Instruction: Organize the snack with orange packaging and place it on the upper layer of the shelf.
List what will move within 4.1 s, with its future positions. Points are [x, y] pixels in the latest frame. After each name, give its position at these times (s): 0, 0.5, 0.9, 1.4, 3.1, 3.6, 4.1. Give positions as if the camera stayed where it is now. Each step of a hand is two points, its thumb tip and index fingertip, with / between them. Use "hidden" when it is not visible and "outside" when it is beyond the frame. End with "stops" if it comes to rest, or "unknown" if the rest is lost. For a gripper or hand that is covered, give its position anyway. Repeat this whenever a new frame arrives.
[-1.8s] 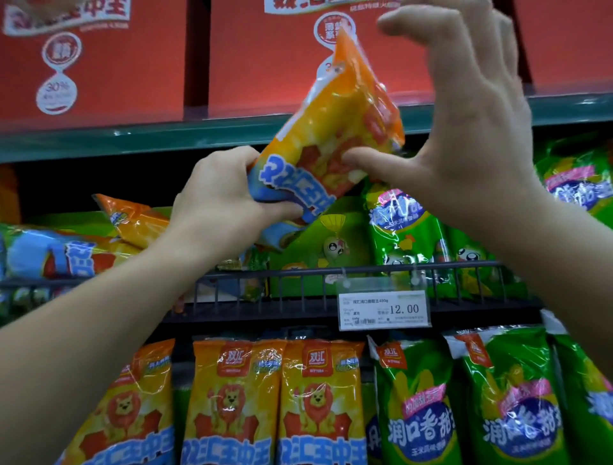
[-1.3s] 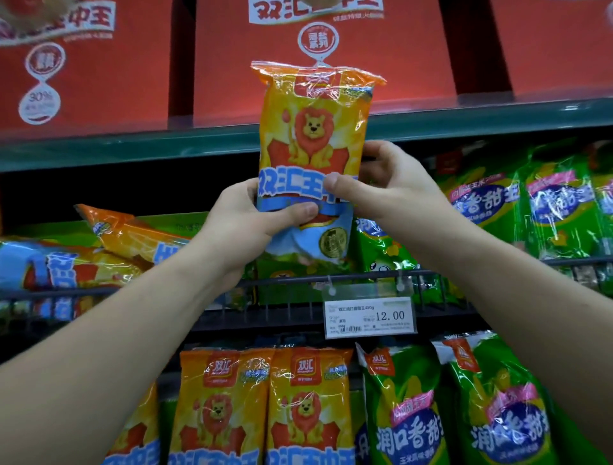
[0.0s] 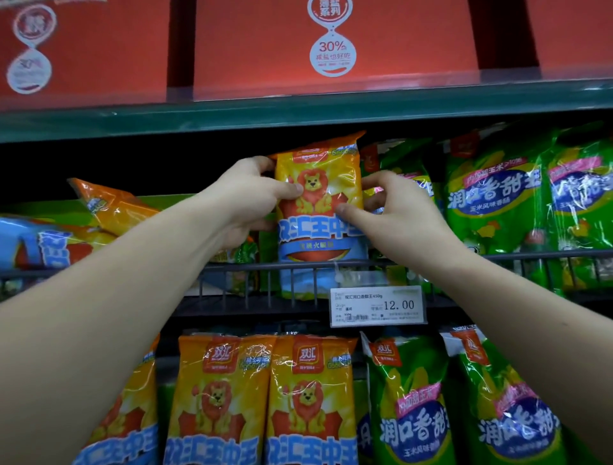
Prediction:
left hand: [306, 187]/[290, 169] [309, 191]/[282, 172] [237, 195]/[233, 190] [115, 223]/[105, 201] unknown
right hand: [336, 199]/[352, 185] [345, 214]/[361, 190] [338, 207]/[348, 189] [219, 243]/[232, 214] unknown

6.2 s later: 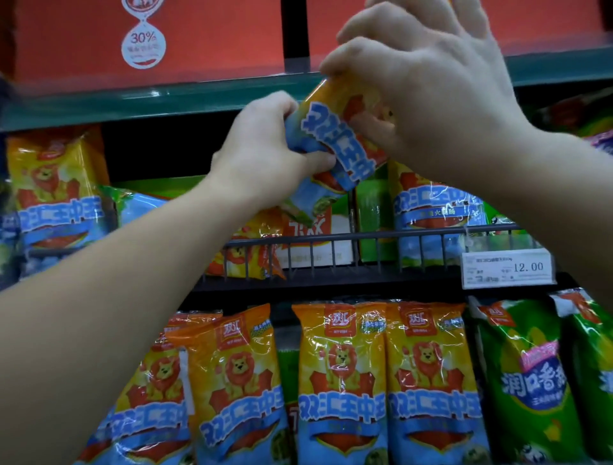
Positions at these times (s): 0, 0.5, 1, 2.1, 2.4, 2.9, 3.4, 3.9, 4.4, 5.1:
orange and blue lion sausage pack: [335, 144] [369, 144] [343, 174] [346, 197] [348, 196] [346, 187] stops
orange and blue lion sausage pack: [201, 235] [201, 235] [201, 235] [201, 235] [201, 235] [201, 235] [182, 241] [170, 234] [163, 215] [162, 192]
left hand: [340, 159]/[310, 131] [357, 196]/[336, 168] [351, 182]/[345, 178] [351, 181]/[319, 187] [324, 171]/[296, 157] [244, 213]/[206, 198] [210, 231]/[194, 197] [182, 236]/[170, 212] [181, 230]/[170, 212] [173, 218]/[165, 193]

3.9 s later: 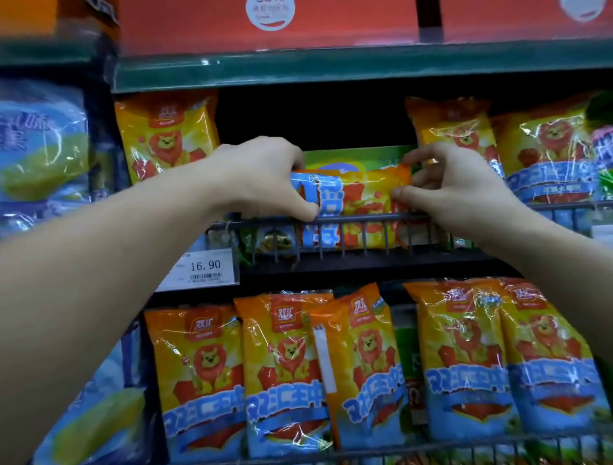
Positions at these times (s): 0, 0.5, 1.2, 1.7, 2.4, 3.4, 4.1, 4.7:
orange and blue lion sausage pack: [328, 206] [330, 183] [332, 159] [346, 86] [389, 140] [388, 176] [385, 183] [381, 173]
left hand: [320, 211]/[299, 186] [317, 204]/[300, 185] [310, 192]/[297, 165] [334, 143]/[313, 126] [382, 180]/[366, 155] [374, 182]/[369, 181] [375, 180]/[359, 191] [281, 179]/[278, 155]
right hand: [389, 189]/[401, 159] [380, 144]/[384, 126] [374, 163]/[387, 131] [378, 147]/[389, 114] [389, 165]/[398, 155] [408, 174]/[399, 143] [411, 174]/[395, 145] [411, 175]/[399, 151]

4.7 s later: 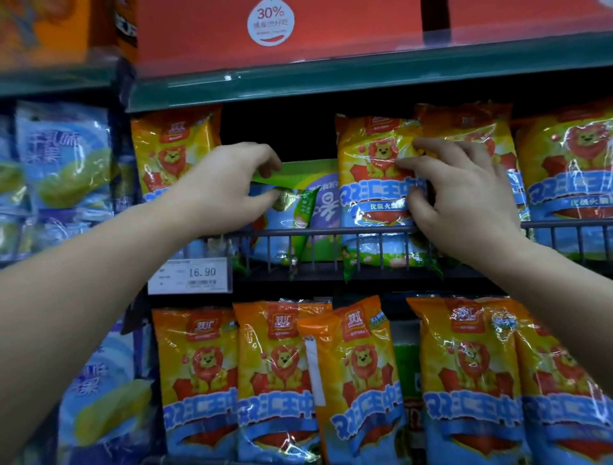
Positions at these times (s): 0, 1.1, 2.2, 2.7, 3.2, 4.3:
orange and blue lion sausage pack: [268, 222] [247, 216] [255, 186] [261, 183] [275, 186] [281, 195]
orange and blue lion sausage pack: [177, 177] [182, 182] [186, 184] [193, 189] [197, 192] [209, 193]
left hand: [277, 190]/[277, 165] [217, 206]/[198, 156] [220, 207]/[201, 156] [225, 208]/[208, 154] [238, 210]/[213, 155] [239, 216]/[227, 161]
right hand: [412, 186]/[402, 160] [233, 203]/[237, 171] [272, 161]/[293, 149] [291, 153]/[304, 151] [306, 150]/[318, 147] [318, 174]/[326, 152]

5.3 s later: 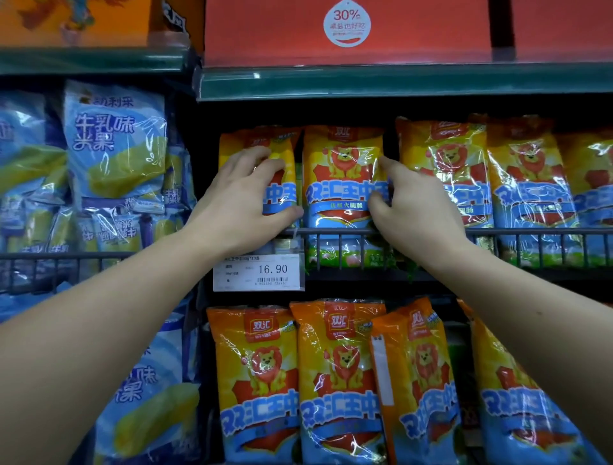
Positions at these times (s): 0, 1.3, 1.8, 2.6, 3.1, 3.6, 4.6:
orange and blue lion sausage pack: [589, 192] [589, 192] [589, 192] [589, 192] [589, 192] [578, 196] [576, 198]
orange and blue lion sausage pack: [259, 197] [246, 192] [246, 192] [246, 192] [246, 192] hidden hidden
left hand: [302, 205]/[282, 155] [389, 209]/[377, 145] [408, 202]/[380, 144] [499, 217]/[480, 144] [484, 213]/[483, 145] [604, 212]/[583, 146] [572, 217]/[564, 145]
right hand: [375, 187]/[382, 150] [414, 212]/[405, 147] [418, 204]/[410, 149] [532, 218]/[524, 145] [536, 204]/[529, 144] outside outside

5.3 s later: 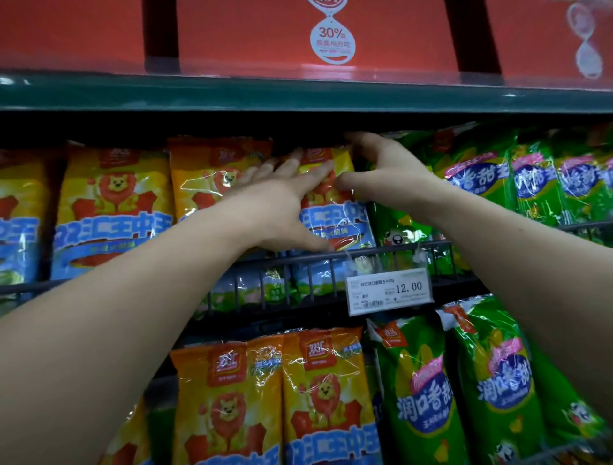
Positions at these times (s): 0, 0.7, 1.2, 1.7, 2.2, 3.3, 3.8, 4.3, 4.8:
green corn sausage pack: [477, 187] [477, 187] [477, 187] [469, 198] [464, 198] [452, 200] [452, 202] [467, 203] [468, 204]
green corn sausage pack: [536, 187] [536, 187] [536, 187] [536, 187] [536, 187] [536, 187] [536, 187] [522, 193] [523, 191]
left hand: [335, 246]/[335, 153] [360, 228]/[335, 161] [429, 225]/[402, 163] [458, 232]/[428, 174] [433, 233]/[413, 168] [473, 215]/[441, 158] [484, 225]/[448, 172] [488, 231]/[468, 164] [486, 231]/[461, 166]
right hand: [334, 178]/[339, 133] [445, 178]/[445, 143] [497, 200]/[496, 160] [478, 201]/[484, 147] [482, 194]/[484, 144] [478, 188]/[480, 145] [469, 191]/[467, 151] [538, 169]/[534, 149] [537, 192]/[559, 152]

